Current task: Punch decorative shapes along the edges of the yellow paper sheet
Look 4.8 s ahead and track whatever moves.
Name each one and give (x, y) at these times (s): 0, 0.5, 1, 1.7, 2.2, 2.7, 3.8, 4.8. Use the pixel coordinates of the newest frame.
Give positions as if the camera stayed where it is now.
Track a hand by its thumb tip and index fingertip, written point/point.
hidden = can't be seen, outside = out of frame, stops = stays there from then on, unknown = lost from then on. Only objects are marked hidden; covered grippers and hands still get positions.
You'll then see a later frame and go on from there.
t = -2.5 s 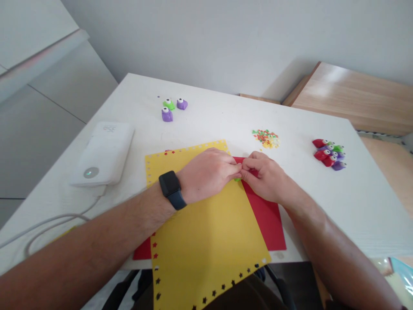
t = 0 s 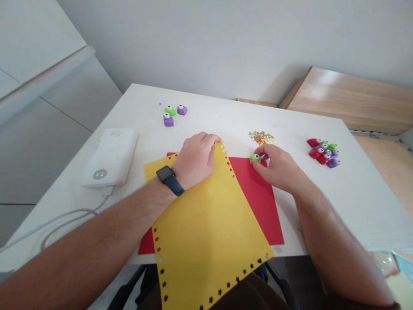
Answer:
left hand: (211, 147)/(220, 144) (209, 147)/(217, 149) (212, 149)/(217, 154) stops
right hand: (254, 161)/(255, 156) (242, 176)/(236, 173) (237, 177)/(234, 179) stops

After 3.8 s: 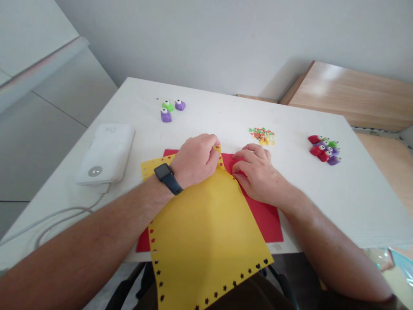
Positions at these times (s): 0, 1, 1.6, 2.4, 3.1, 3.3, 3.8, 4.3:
right hand: (235, 173)/(234, 176) (235, 172)/(235, 174) (236, 172)/(234, 175) (240, 175)/(235, 179) (247, 173)/(236, 169) (245, 171)/(236, 166) (245, 167)/(237, 163) (242, 159)/(239, 154)

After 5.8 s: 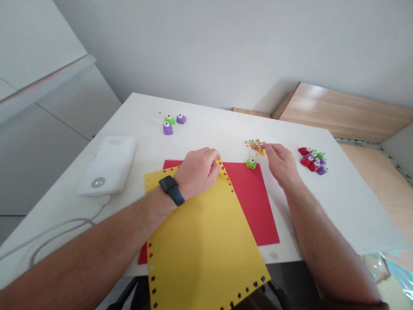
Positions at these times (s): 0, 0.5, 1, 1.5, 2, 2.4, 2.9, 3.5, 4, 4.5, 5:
yellow paper sheet: (201, 236) (204, 239) (206, 238) (205, 238) (202, 235) (205, 239) (209, 240) (209, 240) (205, 236) (206, 225) (206, 225)
green craft punch: (251, 164) (251, 164) (251, 164) (263, 158) (305, 166) stops
purple craft punch: (168, 129) (168, 129) (168, 129) (168, 129) (168, 129) (168, 129) (167, 129) (187, 125) (241, 167) (239, 182) (240, 181)
left hand: (214, 161)/(219, 163) (215, 161)/(220, 157) (214, 161)/(219, 157) (215, 162)/(220, 159) (216, 161)/(220, 159) (215, 162)/(220, 159) (218, 162)/(222, 158) (216, 162)/(219, 159) (215, 159)/(219, 158) (211, 152)/(215, 150) (210, 151)/(214, 148)
right hand: (266, 145)/(260, 147) (261, 148)/(260, 148) (245, 149)/(247, 143) (265, 161)/(268, 158) (305, 169)/(310, 169) (260, 150)/(266, 145) (162, 133)/(177, 126) (188, 131)/(188, 126) (244, 173)/(238, 166) (243, 185)/(235, 183) (244, 184)/(234, 181)

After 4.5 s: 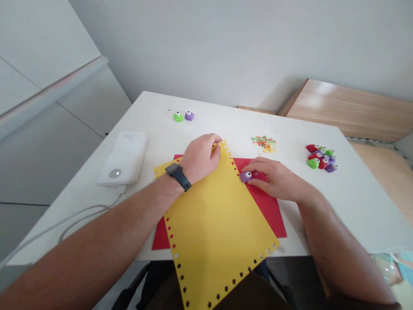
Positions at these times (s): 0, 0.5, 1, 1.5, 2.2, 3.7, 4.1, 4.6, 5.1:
yellow paper sheet: (214, 217) (214, 216) (212, 216) (212, 217) (212, 214) (216, 207) stops

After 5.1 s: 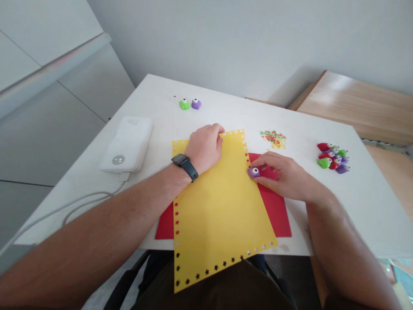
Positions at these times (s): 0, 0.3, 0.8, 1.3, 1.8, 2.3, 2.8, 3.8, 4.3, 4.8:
left hand: (219, 139)/(224, 135) (219, 139)/(224, 135) (219, 138)/(223, 134) (219, 138)/(224, 134) (219, 138)/(224, 134) (219, 139)/(225, 134) (219, 138)/(224, 134) (237, 154)/(241, 153) (242, 168)/(242, 165) (244, 170)/(242, 164)
right hand: (257, 177)/(251, 170) (258, 167)/(258, 164) (256, 168)/(259, 171) (254, 168)/(258, 172) (254, 168)/(257, 172) (253, 169)/(257, 172) (254, 169)/(258, 172) (254, 169)/(258, 172) (255, 168)/(252, 173) (256, 178)/(252, 174)

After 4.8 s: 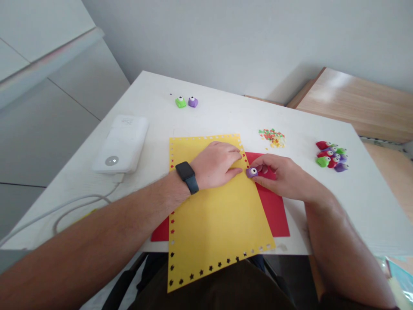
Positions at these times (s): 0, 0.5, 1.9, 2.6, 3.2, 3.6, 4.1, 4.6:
left hand: (242, 170)/(240, 164) (242, 170)/(241, 162) (243, 170)/(240, 162) (251, 172)/(251, 169) (254, 174)/(250, 174) (255, 174)/(245, 175) (250, 172)/(252, 168) (238, 159)/(241, 155)
right hand: (254, 177)/(250, 173) (254, 176)/(250, 172) (255, 177)/(251, 171) (253, 168)/(260, 172) (253, 169)/(260, 175) (253, 169)/(261, 175) (252, 168)/(260, 176) (256, 173)/(252, 169)

